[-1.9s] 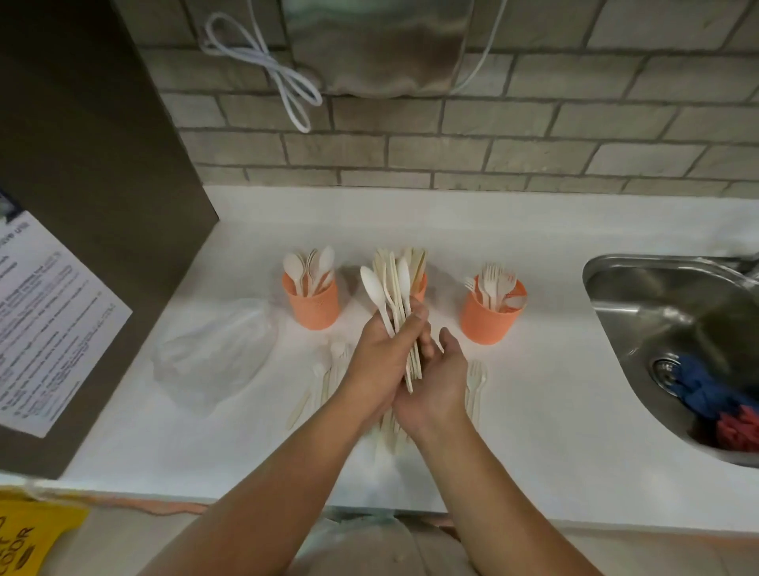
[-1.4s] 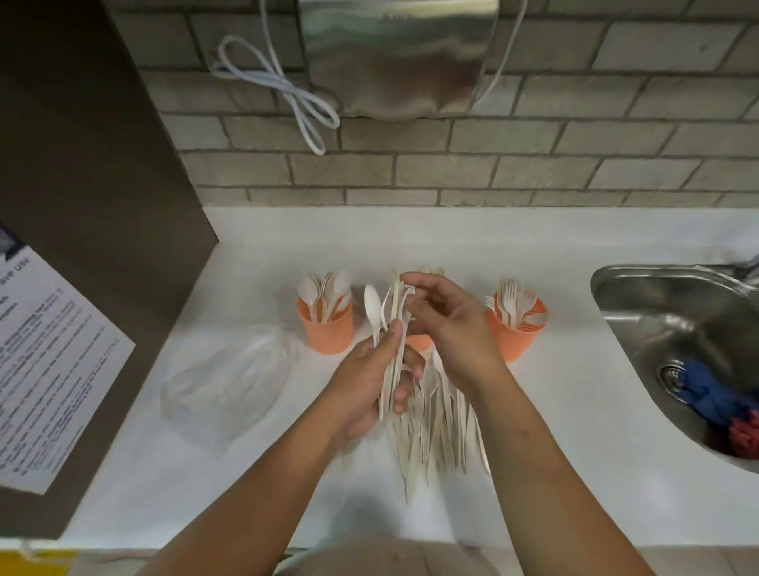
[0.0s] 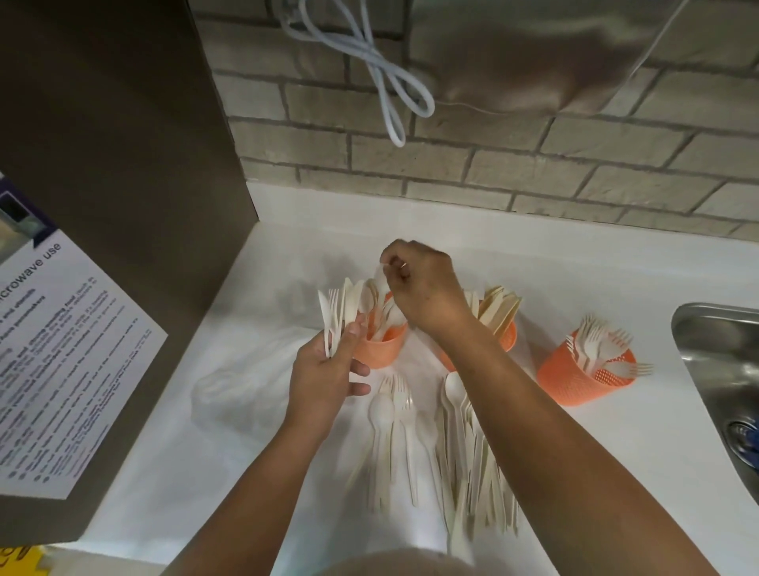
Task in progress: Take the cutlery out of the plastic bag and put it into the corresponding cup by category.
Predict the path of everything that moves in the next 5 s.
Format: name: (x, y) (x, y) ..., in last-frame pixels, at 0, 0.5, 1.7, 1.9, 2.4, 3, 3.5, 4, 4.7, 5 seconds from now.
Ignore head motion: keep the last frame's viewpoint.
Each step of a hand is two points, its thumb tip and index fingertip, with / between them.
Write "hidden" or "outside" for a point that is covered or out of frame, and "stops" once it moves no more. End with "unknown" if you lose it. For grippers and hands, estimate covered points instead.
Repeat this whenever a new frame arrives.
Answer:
bunch of mixed plastic cutlery: (339, 319) (340, 318) (374, 346) (386, 348) (393, 349) (404, 350) (410, 370) (410, 364) (427, 370) hidden
white plastic spoon: (382, 291) (386, 314) hidden hidden hidden hidden hidden hidden hidden hidden
cream plastic knives: hidden hidden (485, 295) (520, 293) (496, 313) hidden hidden hidden hidden hidden
cream plastic knife: hidden hidden hidden hidden hidden (417, 337) (432, 348) (514, 313) hidden hidden
white plastic fork: hidden hidden hidden hidden hidden hidden hidden (415, 362) (436, 376) (577, 357)
left hand: (354, 321)/(364, 326) (354, 323)/(362, 327) (403, 350)/(412, 344) (415, 354)/(425, 348) (419, 355)/(428, 352) (423, 356)/(438, 357) (426, 361)/(447, 372) (415, 360)/(430, 367) (433, 368)/(454, 374) (436, 370)/(459, 385)
right hand: (390, 266)/(380, 266) (393, 297)/(394, 291) (509, 258)/(512, 248) (551, 250)/(555, 241) (499, 302)/(504, 275) (486, 306)/(484, 275) (443, 330)/(445, 348) (531, 288)/(538, 275) (459, 347)/(456, 341) (647, 314)/(653, 312)

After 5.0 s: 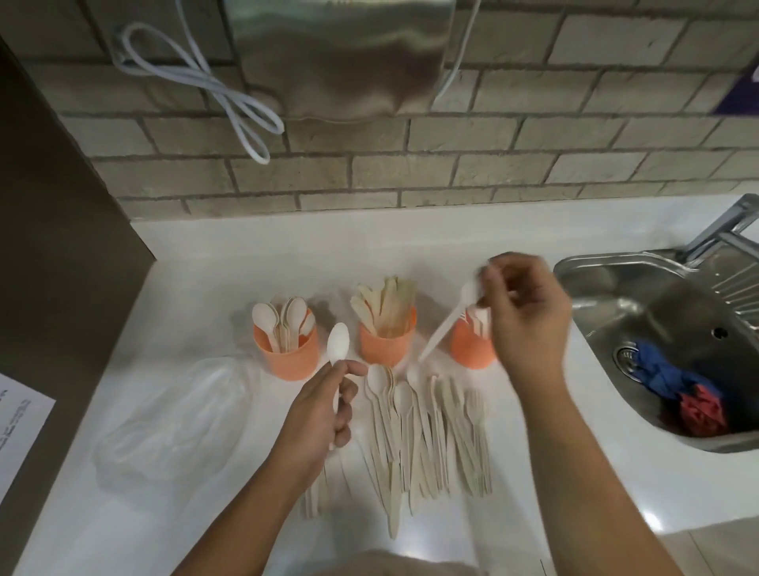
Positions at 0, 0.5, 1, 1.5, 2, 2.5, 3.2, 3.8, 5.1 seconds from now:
white plastic fork: (448, 321) (493, 318) hidden hidden hidden hidden hidden hidden hidden
white plastic spoon: (337, 362) (378, 339) (392, 269) (283, 304) hidden hidden hidden hidden hidden
bunch of plastic spoons and knives: hidden hidden hidden hidden hidden (386, 411) (376, 405) (399, 405) (385, 392)
small bunch of plastic cutlery: hidden hidden hidden hidden hidden (455, 413) (488, 403) (516, 363) (398, 383)
left hand: (339, 364)/(364, 373) (386, 339)/(392, 338) (376, 243)/(379, 220) (260, 270)/(268, 258) (406, 398)/(380, 380) (412, 451)/(390, 418) (371, 426)/(352, 397) (405, 415)/(404, 427) (403, 392)/(409, 387)
right hand: (492, 271)/(493, 269) (509, 321)/(502, 300) (519, 362)/(520, 321) (449, 415)/(436, 386) (473, 421)/(483, 431) (453, 439)/(466, 443) (490, 427)/(496, 437) (512, 398)/(515, 394) (403, 371)/(395, 401)

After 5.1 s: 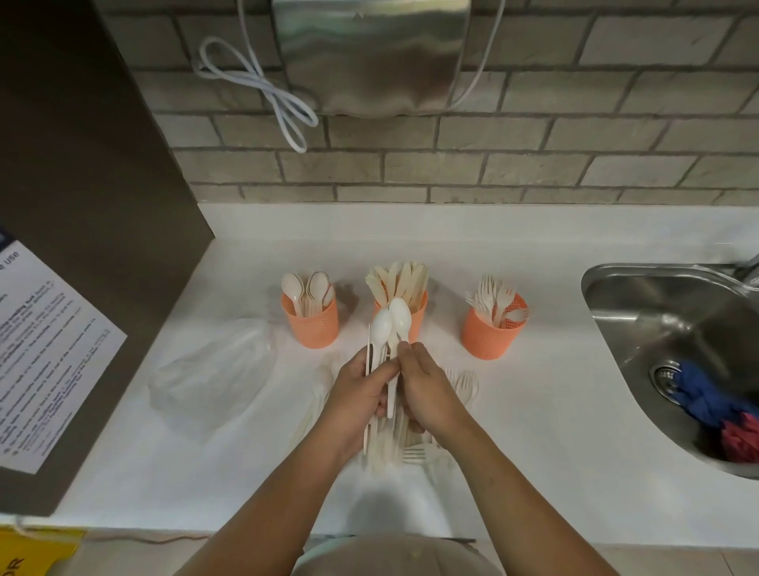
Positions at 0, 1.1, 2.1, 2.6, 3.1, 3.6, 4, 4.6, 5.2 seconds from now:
bunch of plastic spoons and knives: (384, 356) (338, 329) (341, 321) (343, 322) (333, 318) (339, 317) (345, 318) (338, 323) (265, 316)
cream plastic knife: hidden hidden hidden (383, 280) (402, 266) (398, 286) hidden hidden hidden
white plastic spoon: hidden hidden hidden hidden (337, 302) (346, 304) (353, 301) (365, 309) (297, 284)
white plastic spoon: hidden hidden hidden hidden hidden hidden hidden (352, 311) (280, 297)
left hand: (400, 358)/(407, 355) (354, 336)/(354, 327) (353, 332)/(354, 319) (352, 341)/(353, 324) (343, 331)/(343, 322) (350, 334)/(349, 322) (356, 335)/(357, 325) (353, 334)/(358, 332) (273, 309)/(292, 312)
right hand: (402, 339)/(393, 366) (345, 296)/(361, 291) (363, 291)/(372, 287) (413, 236)/(418, 233) (426, 237)/(424, 232) (406, 275)/(407, 260) (372, 290)/(378, 281) (385, 288)/(377, 282) (305, 268)/(295, 251)

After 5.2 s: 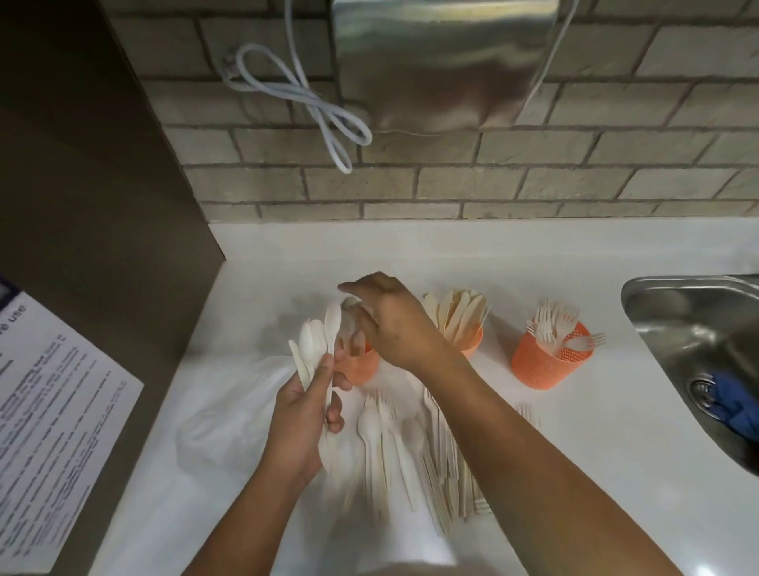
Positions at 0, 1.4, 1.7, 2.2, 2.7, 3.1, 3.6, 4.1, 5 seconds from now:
bunch of plastic spoons and knives: (315, 362) (313, 362) (315, 361) (333, 369) (318, 368) (326, 369) (337, 367) (338, 373) (328, 383)
white plastic spoon: (331, 338) (329, 337) (329, 338) (350, 341) (359, 316) hidden hidden hidden hidden
stack of white plastic spoons: hidden hidden hidden hidden hidden (329, 357) (343, 350) (347, 354) (371, 283)
left hand: (326, 354)/(344, 355) (323, 352)/(341, 356) (325, 353)/(342, 358) (343, 353)/(365, 359) (323, 354)/(331, 348) (333, 361)/(347, 363) (335, 348)/(364, 374) (338, 355)/(367, 379) (333, 353)/(359, 349)
right hand: (356, 304)/(342, 284) (383, 319)/(357, 292) (380, 291)/(363, 274) (355, 307)/(347, 297) (370, 285)/(361, 282) (371, 294)/(364, 280) (357, 318)/(341, 307) (355, 328)/(336, 315) (389, 251)/(376, 246)

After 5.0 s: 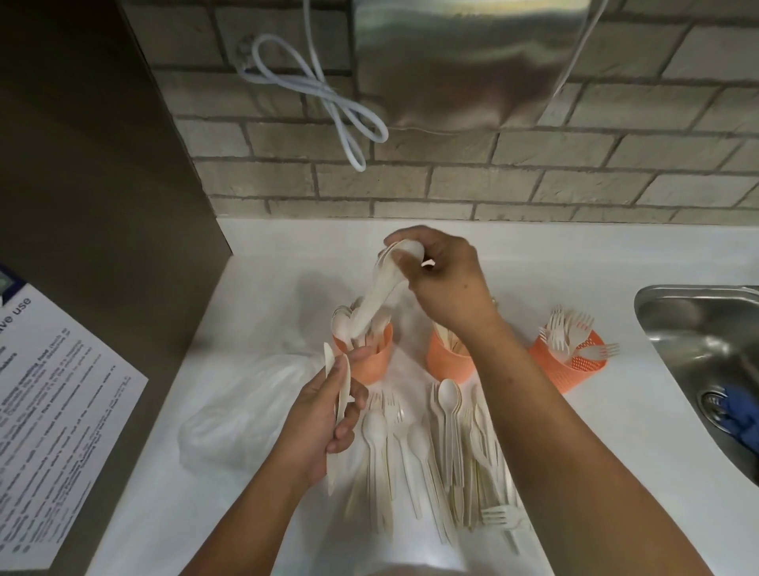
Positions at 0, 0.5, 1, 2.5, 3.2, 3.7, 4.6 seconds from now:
bunch of plastic spoons and knives: (336, 386) (335, 374) (413, 358) (522, 334) (476, 316) (479, 314) hidden
stack of white plastic spoons: (383, 285) (364, 324) hidden hidden hidden hidden hidden
left hand: (341, 355)/(368, 352) (336, 340)/(366, 361) (413, 312)/(426, 330) (527, 310)/(528, 283) (459, 305)/(464, 285) (495, 332)/(476, 279) (508, 356)/(486, 304)
right hand: (402, 253)/(388, 247) (383, 291)/(368, 277) (429, 354)/(395, 378) (538, 281)/(535, 273) (493, 291)/(480, 282) (502, 305)/(474, 288) (580, 374)/(567, 359)

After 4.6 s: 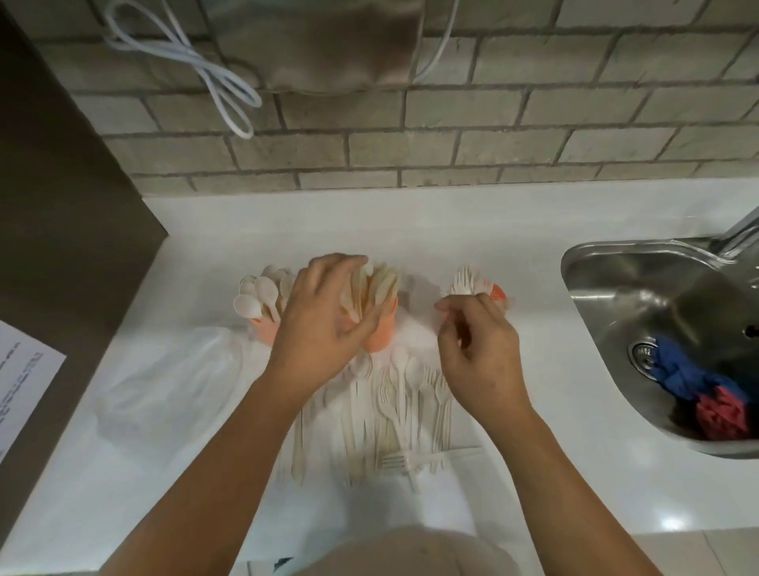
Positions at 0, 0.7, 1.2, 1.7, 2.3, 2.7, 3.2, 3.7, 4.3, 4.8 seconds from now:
bunch of plastic spoons and forks: hidden hidden hidden (353, 380) (340, 381) (352, 374) (383, 397) (384, 377) (389, 329) (393, 306)
bunch of white plastic forks: hidden hidden (422, 397) (425, 396) (437, 388) (439, 383) (427, 396) (420, 383) (429, 338) (445, 313)
left hand: (382, 308)/(364, 260) (358, 458)/(351, 419) (365, 430)/(332, 400) (371, 413)/(348, 398) (342, 407)/(326, 396) (358, 388)/(350, 395) (422, 395)/(418, 399) (413, 381)/(418, 376) (425, 351)/(428, 347) (433, 322)/(431, 323)
right hand: (453, 322)/(441, 308) (446, 438)/(452, 444) (412, 425)/(442, 406) (430, 423)/(437, 409) (435, 417)/(444, 414) (449, 407)/(441, 404) (430, 405)/(421, 409) (423, 398)/(409, 407) (433, 362)/(423, 336) (451, 333)/(446, 298)

